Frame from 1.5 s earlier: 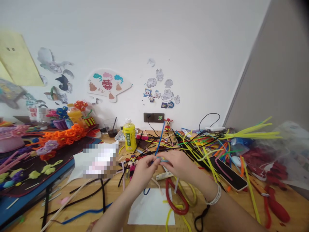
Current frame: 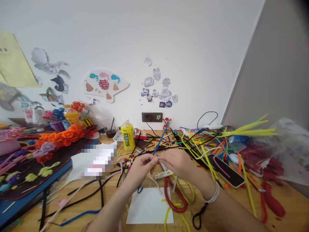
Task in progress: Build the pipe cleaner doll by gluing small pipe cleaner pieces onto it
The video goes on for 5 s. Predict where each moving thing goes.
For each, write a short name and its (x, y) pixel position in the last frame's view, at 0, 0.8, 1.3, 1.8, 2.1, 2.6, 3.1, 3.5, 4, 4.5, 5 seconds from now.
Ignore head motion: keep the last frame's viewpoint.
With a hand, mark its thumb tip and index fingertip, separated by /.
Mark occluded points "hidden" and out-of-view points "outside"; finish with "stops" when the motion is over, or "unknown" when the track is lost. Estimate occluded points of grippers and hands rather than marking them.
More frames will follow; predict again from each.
long dark blue pipe cleaner: (156, 151) (155, 148) (153, 148) (153, 148) (153, 149) (151, 140) (161, 164) (156, 165) (168, 137) (175, 132) (169, 138)
small light blue pipe cleaner piece: (159, 159) (158, 157) (156, 156) (159, 159) (157, 183) (156, 166) (156, 159) (165, 153) (157, 161) (162, 147) (158, 156)
right hand: (161, 160)/(160, 162) (160, 159)/(159, 160) (158, 157)/(156, 158) (162, 158)/(162, 162) (159, 180)/(158, 182) (159, 164)/(158, 167) (160, 157)/(160, 160) (167, 152)/(168, 154) (159, 161)/(159, 162) (164, 146)/(165, 149) (161, 155)/(160, 158)

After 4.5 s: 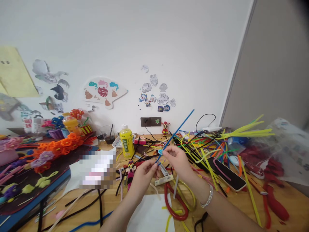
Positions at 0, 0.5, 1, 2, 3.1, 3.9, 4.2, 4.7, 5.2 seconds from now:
long dark blue pipe cleaner: (173, 137) (168, 143) (170, 137) (175, 141) hidden (158, 127) (169, 127) (182, 129) (182, 129)
small light blue pipe cleaner piece: (160, 152) (157, 162) (157, 163) (157, 165) hidden (150, 147) (161, 144) (166, 148) (166, 148)
red-handled scissors: (171, 191) (171, 191) (171, 191) (171, 191) (170, 189) (181, 177) (182, 177) (184, 176) (186, 176)
right hand: (162, 151)/(164, 154) (160, 160)/(159, 164) (160, 163)/(156, 159) (158, 166)/(155, 164) (179, 198)/(173, 178) (178, 174)/(173, 173) unknown

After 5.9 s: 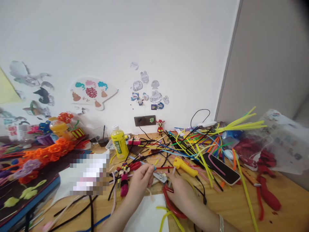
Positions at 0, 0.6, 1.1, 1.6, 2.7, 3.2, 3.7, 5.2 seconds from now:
small light blue pipe cleaner piece: (154, 168) (165, 186) (167, 183) stops
left hand: (156, 165)/(151, 177) (166, 181)/(164, 195) (168, 184)/(166, 191) (166, 181)/(165, 189) (165, 187)/(168, 181) (163, 180)/(163, 178) (161, 184)/(161, 192) (164, 183)/(166, 188)
right hand: (171, 188)/(166, 174) (165, 190)/(160, 180) (168, 187)/(164, 182) (167, 184)/(162, 179) (165, 181)/(166, 183) (167, 176)/(169, 179) (164, 183)/(165, 186) (166, 182)/(164, 183)

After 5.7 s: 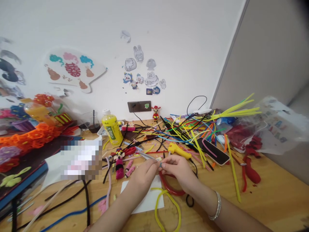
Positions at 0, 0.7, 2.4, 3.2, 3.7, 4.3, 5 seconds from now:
small light blue pipe cleaner piece: (161, 165) (159, 163) (138, 147) (139, 149) (140, 150) (150, 155) (150, 155)
white lighter: (158, 160) (158, 160) (158, 160) (152, 152) (148, 147) (153, 156) (152, 157)
left hand: (158, 169)/(161, 168) (157, 166)/(160, 165) (135, 146)/(135, 151) unknown
right hand: (160, 165)/(162, 165) (162, 159)/(159, 161) (175, 150)/(172, 152) (145, 158)/(145, 157) (154, 146)/(152, 142) (158, 152)/(158, 161) (157, 154)/(158, 162)

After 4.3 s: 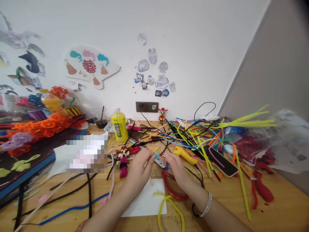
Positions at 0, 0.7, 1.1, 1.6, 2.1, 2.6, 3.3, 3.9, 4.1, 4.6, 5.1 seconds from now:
white lighter: (165, 157) (163, 158) (165, 159) (168, 157) (168, 159) (168, 158) (168, 156) (163, 158) (163, 158) (164, 158) (170, 153)
left hand: (154, 156)/(155, 162) (155, 156)/(156, 161) (157, 157)/(158, 164) (156, 155)/(156, 162) (158, 159)/(158, 156) (159, 161)/(160, 155) (155, 159)/(156, 162) (153, 156)/(154, 159) (154, 155)/(154, 159) (155, 156)/(156, 159) (157, 156)/(155, 161)
right hand: (165, 154)/(165, 163) (164, 156)/(164, 164) (164, 157)/(167, 166) (159, 158)/(161, 162) (161, 161)/(161, 164) (161, 160)/(160, 162) (163, 158)/(162, 162) (163, 158)/(166, 167) (162, 157)/(164, 167) (162, 157)/(164, 167) (163, 154)/(163, 159)

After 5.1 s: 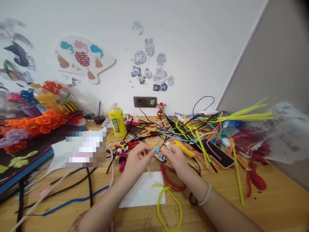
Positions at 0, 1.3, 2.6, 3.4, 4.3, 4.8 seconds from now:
white lighter: (168, 146) (167, 151) (161, 152) (161, 151) (169, 148) (168, 150)
right hand: (161, 148)/(161, 153) (160, 152)/(160, 154) (160, 152)/(162, 161) (160, 149)/(163, 159) (160, 150)/(159, 151) (160, 152)/(159, 153)

